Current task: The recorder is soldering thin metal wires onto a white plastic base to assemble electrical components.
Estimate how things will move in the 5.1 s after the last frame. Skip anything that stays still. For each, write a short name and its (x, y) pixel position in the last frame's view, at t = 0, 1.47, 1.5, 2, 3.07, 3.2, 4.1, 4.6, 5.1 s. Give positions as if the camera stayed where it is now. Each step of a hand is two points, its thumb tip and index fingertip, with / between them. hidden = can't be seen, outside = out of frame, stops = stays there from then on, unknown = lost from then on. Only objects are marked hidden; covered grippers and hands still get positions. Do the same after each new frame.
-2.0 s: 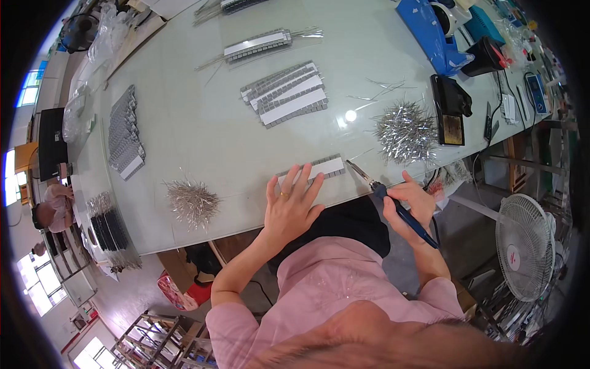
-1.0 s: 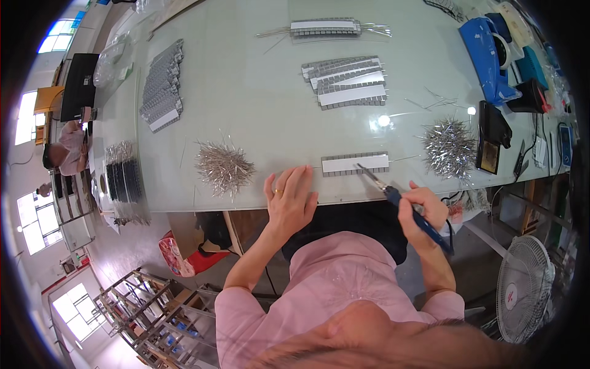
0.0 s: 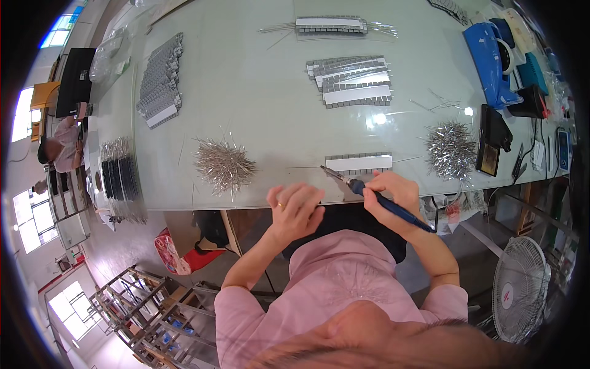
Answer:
blue-handled soldering iron: (372, 196) (441, 167) (442, 166) (429, 173) (419, 192) (430, 190) (424, 185) (422, 212) (423, 213)
left hand: (319, 205)/(321, 189) (339, 60)/(349, 42) (347, 78)/(357, 57) (337, 196)/(352, 166) (342, 199)/(352, 177) (347, 198)/(355, 175) (342, 198)/(348, 172) unknown
right hand: (366, 191)/(371, 188) (443, 176)/(443, 161) (439, 172)/(443, 163) (419, 172)/(430, 168) (416, 191)/(425, 187) (423, 190)/(433, 183) (415, 187)/(428, 180) (417, 213)/(424, 205) (417, 214)/(424, 207)

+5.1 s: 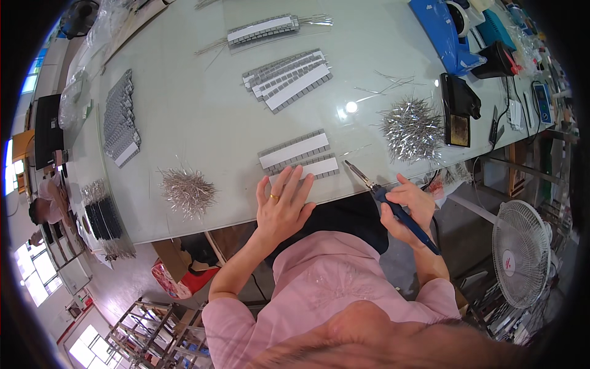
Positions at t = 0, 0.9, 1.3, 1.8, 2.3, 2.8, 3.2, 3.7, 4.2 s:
blue-handled soldering iron: (390, 203) (395, 193) (388, 196) (391, 190) (395, 181) (378, 205) (407, 188) (410, 181) (386, 175)
right hand: (384, 205)/(390, 197) (388, 196)/(396, 188) (382, 199)/(387, 190) (386, 191)/(392, 184) (392, 181)/(396, 173) (373, 207)/(377, 201) (400, 190)/(408, 184) (406, 181)/(412, 176) (379, 174)/(386, 166)

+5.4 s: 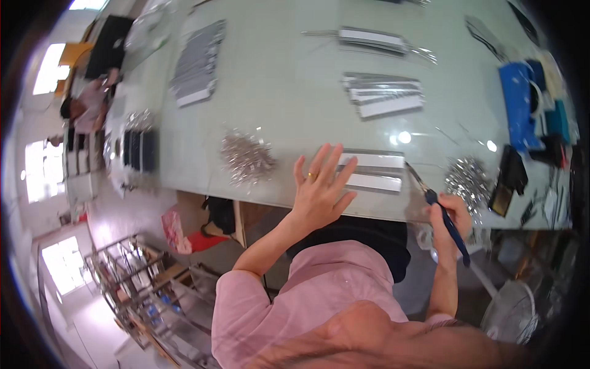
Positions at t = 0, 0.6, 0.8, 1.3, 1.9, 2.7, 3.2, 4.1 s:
blue-handled soldering iron: (438, 208) (440, 206) (440, 206) (440, 206) (403, 210) (380, 200) (376, 198) (369, 201)
left hand: (350, 194)/(354, 161) (327, 180)/(314, 152) (333, 189)/(322, 160) (340, 194)/(324, 158) (341, 204)/(326, 156) (340, 199)/(326, 157) (340, 200)/(328, 157) (299, 188)/(282, 159)
right hand: (434, 207)/(440, 203) (438, 205)/(441, 200) (438, 204)/(442, 200) (438, 203)/(441, 199) (401, 210)/(406, 203) (374, 200)/(379, 192) (371, 196)/(374, 188) (363, 200)/(366, 193)

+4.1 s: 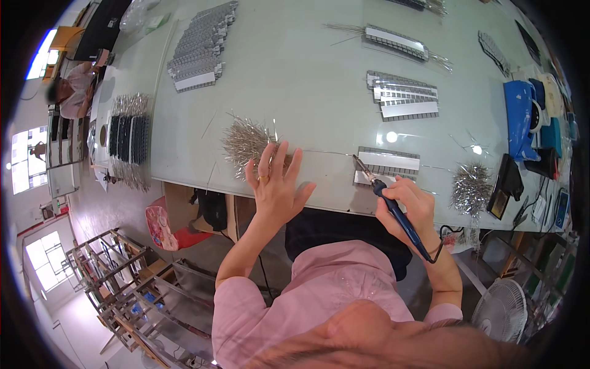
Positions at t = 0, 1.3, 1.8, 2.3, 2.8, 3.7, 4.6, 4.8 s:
blue-handled soldering iron: (389, 201) (390, 216) (388, 217) (442, 205) (437, 202) (464, 215) (461, 204) (461, 204)
white and gray plastic strip: (389, 161) (389, 161) (389, 161) (389, 161) (389, 161) (388, 161) (406, 42) (403, 41)
white and gray plastic strip: (385, 181) (385, 181) (385, 181) (385, 181) (386, 187) (392, 162) (406, 41) (403, 41)
left hand: (311, 184)/(296, 152) (344, 203)/(342, 171) (339, 209)/(340, 186) (372, 224)/(381, 197) (378, 215)/(385, 184) (377, 177)/(388, 153) (393, 41)/(401, 35) (389, 46)/(398, 37)
right hand: (382, 200)/(388, 194) (384, 215)/(390, 208) (381, 217)/(387, 212) (432, 209)/(445, 203) (426, 199)/(441, 198) (457, 213)/(469, 215) (455, 202)/(468, 204) (454, 203)/(467, 205)

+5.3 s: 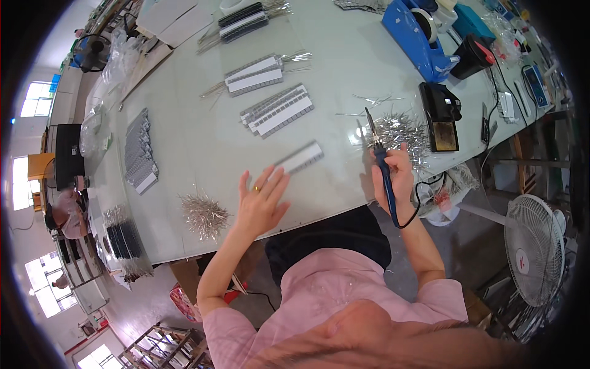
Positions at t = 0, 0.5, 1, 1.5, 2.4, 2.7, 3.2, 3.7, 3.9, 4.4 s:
blue-handled soldering iron: (383, 165) (361, 183) (387, 175) (393, 171) (357, 183) (360, 188) (382, 212) (376, 210) (386, 208) (388, 203)
white and gray plastic strip: (254, 81) (254, 81) (258, 80) (262, 75) (254, 69) stops
white and gray plastic strip: (292, 163) (297, 180) (297, 180) (297, 180) (299, 184) (301, 187) (305, 186) stops
left hand: (285, 203)/(286, 176) (282, 178)/(286, 157) (256, 92)/(253, 73) (247, 77)/(252, 69) (306, 220)/(301, 190) (306, 221)/(303, 192) (309, 220)/(308, 193) (309, 220)/(307, 193) (308, 224)/(300, 194) (229, 204)/(207, 197)
right hand: (376, 167)/(389, 158) (354, 185)/(363, 178) (381, 178)/(391, 175) (385, 173)/(396, 171) (349, 188)/(360, 179) (350, 192)/(364, 183) (379, 214)/(382, 206) (372, 213)/(373, 204) (383, 209)/(385, 201) (386, 205)/(388, 197)

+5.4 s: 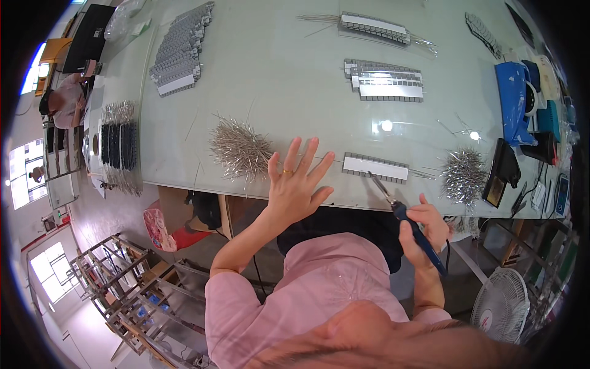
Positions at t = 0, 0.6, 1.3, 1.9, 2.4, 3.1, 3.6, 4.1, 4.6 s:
blue-handled soldering iron: (407, 220) (382, 204) (418, 187) (449, 197) (451, 194) (399, 221) (382, 210) (411, 204) (443, 208)
thin metal wire: (320, 159) (321, 158) (318, 157) (318, 157) (318, 157) (322, 171) (320, 169) stops
left hand: (327, 187)/(332, 156) (332, 189)/(335, 156) (360, 227)/(364, 205) (365, 208)/(371, 171) (365, 213)/(366, 164) (326, 201)/(320, 168) (330, 203)/(326, 170) (337, 213)/(335, 187) (371, 213)/(375, 174)
right hand: (403, 221)/(410, 214) (377, 204)/(381, 196) (413, 184)/(420, 175) (449, 194)/(455, 189) (450, 193)/(456, 189) (391, 219)/(402, 213) (372, 208)/(382, 203) (406, 201)/(413, 199) (445, 206)/(448, 204)

